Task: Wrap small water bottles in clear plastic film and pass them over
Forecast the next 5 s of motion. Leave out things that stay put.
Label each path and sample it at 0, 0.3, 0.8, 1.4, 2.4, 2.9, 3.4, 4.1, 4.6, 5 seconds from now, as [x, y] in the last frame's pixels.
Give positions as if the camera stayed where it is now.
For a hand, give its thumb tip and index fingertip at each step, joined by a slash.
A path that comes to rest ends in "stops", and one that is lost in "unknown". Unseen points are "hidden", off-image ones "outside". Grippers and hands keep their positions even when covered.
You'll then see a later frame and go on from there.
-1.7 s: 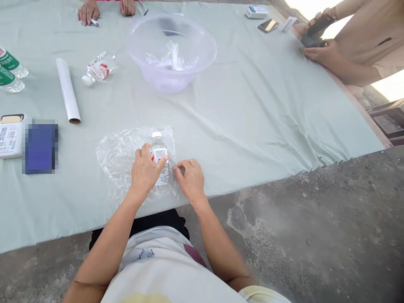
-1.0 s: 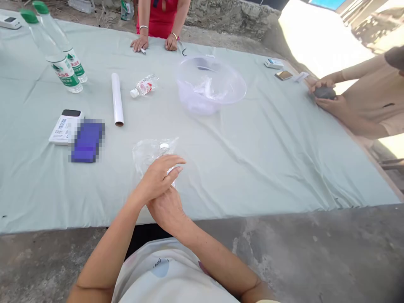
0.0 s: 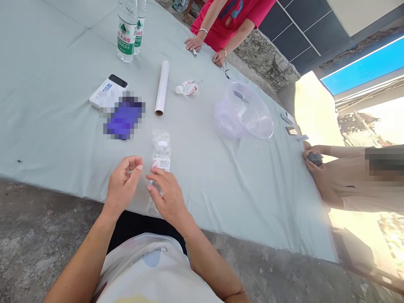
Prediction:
small water bottle with red and white label: [161, 167] [143, 167] [145, 174] [193, 143] [237, 56] stops
small water bottle with red and white label: [188, 88] [188, 88] [188, 88] [188, 88] [198, 82] [177, 146] [167, 142] [171, 142] stops
sheet of clear plastic film: [160, 170] [142, 176] [145, 176] [191, 143] [237, 56] stops
sheet of clear plastic film: hidden hidden hidden hidden hidden hidden [277, 98] [200, 179] [202, 179] [212, 194]
left hand: [141, 164]/[141, 161] [143, 172]/[137, 160] [147, 190]/[141, 172] [176, 124]/[174, 128] [177, 135]/[171, 123] [192, 153]/[184, 135] [178, 136]/[163, 122] [201, 166]/[192, 170] [205, 177]/[199, 180] [214, 180]/[204, 183]
right hand: [150, 186]/[146, 180] [160, 167]/[152, 170] [157, 146]/[152, 141] [228, 143]/[221, 150] [187, 82]/[184, 87] [235, 115]/[224, 111] [275, 99]/[265, 104] [213, 182]/[212, 173] [214, 190]/[211, 184] [243, 187]/[223, 186]

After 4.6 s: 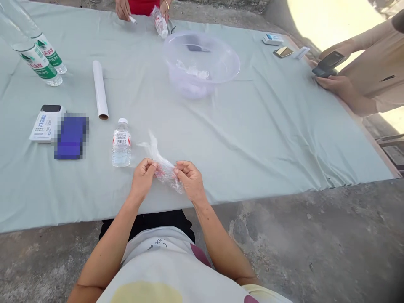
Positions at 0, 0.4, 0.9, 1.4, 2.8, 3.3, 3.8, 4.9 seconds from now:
sheet of clear plastic film: [162, 164] [172, 175] [174, 165] [155, 169] [158, 169] [161, 170] [158, 169] [158, 169]
left hand: [158, 162]/[157, 168] [161, 163]/[158, 169] [156, 167]/[156, 174] [134, 174]/[130, 174] [165, 183]/[153, 157] [164, 184]/[153, 158] [162, 185]/[152, 159] [161, 187]/[151, 159]
right hand: [174, 170]/[175, 165] [199, 156]/[187, 161] [185, 163]/[185, 166] [205, 154]/[202, 155] [171, 164]/[174, 165] [184, 161]/[181, 164] [199, 178]/[205, 172] [104, 142]/[108, 126]

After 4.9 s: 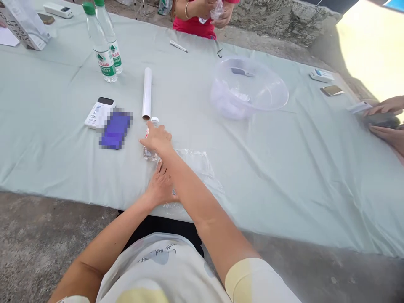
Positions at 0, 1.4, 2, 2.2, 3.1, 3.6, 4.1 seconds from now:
small water bottle with red and white label: [151, 141] [198, 179] [198, 179] [190, 178] [166, 179] [133, 172] [142, 175]
sheet of clear plastic film: [189, 175] [189, 175] [189, 175] [176, 176] [158, 185] [128, 173] [142, 171]
left hand: [185, 194]/[181, 165] [178, 198]/[180, 166] [176, 186]/[178, 166] [173, 170]/[178, 158] [157, 158]/[162, 155] [119, 165]/[123, 162] [141, 195]/[142, 175]
right hand: [143, 138]/[148, 124] [214, 181]/[217, 181] [203, 183]/[203, 179] [184, 193]/[184, 183] [170, 187]/[173, 174] [127, 206]/[121, 203] [150, 165]/[144, 161]

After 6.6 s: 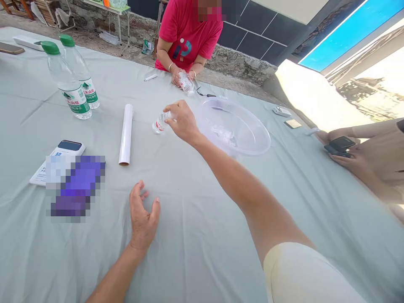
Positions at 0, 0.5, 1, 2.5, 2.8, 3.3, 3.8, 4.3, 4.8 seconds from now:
small water bottle with red and white label: [162, 122] [170, 210] [166, 208] [164, 233] stops
sheet of clear plastic film: hidden hidden [242, 134] outside [180, 267] outside outside [188, 298] [187, 271]
left hand: [155, 197]/[142, 180] [171, 213]/[160, 191] [171, 215]/[157, 190] [166, 299]/[160, 295] [144, 277]/[142, 280] outside/[154, 295] [183, 293]/[177, 286] [167, 284]/[151, 254] [141, 257]/[141, 256]
right hand: [167, 121]/[163, 112] [217, 130]/[211, 131] [247, 124]/[244, 134] outside/[187, 297] [217, 275]/[212, 273] [233, 266]/[232, 269] [199, 282]/[186, 262] [212, 282]/[206, 280] [232, 254]/[227, 254]

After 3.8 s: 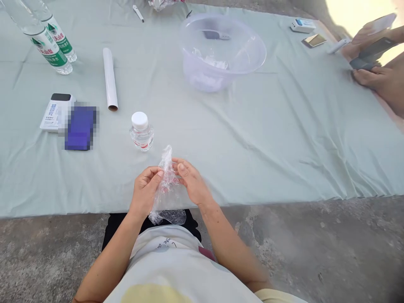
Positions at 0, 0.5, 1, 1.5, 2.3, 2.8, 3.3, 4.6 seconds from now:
sheet of clear plastic film: [167, 181] [170, 176] [175, 173] [170, 174] [174, 174] [142, 179] stops
left hand: [164, 171]/[163, 174] [154, 170]/[143, 160] [139, 167]/[140, 169] [145, 177]/[148, 170] [159, 195]/[150, 171] [125, 196]/[119, 172] [176, 175]/[182, 174] [154, 182]/[154, 152]
right hand: [176, 165]/[170, 163] [186, 165]/[185, 170] [212, 159]/[209, 162] [212, 161]/[205, 156] [187, 169]/[190, 152] [182, 183]/[185, 162] [186, 179]/[185, 166] unknown

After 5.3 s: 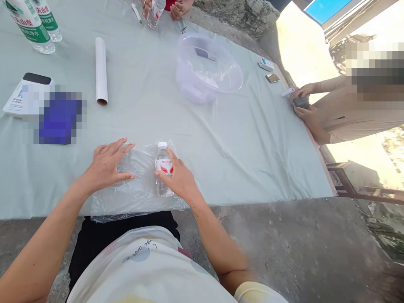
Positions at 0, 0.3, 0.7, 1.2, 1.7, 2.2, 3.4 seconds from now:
small water bottle with red and white label: [164, 170] [166, 171] [179, 163] [165, 167] [166, 168] [153, 170] [116, 178]
sheet of clear plastic film: [136, 182] [136, 182] [136, 182] [136, 182] [132, 175] [125, 178] [57, 166]
left hand: [134, 173]/[134, 146] [130, 176]/[135, 150] [127, 175]/[132, 149] [128, 171]/[132, 146] [98, 139]/[101, 134] [142, 176]/[147, 178] [74, 148]/[81, 145]
right hand: [160, 170]/[168, 150] [163, 172]/[169, 152] [177, 165]/[182, 146] [163, 166]/[168, 148] [177, 173]/[178, 177] [155, 183]/[153, 175] [104, 180]/[105, 171]

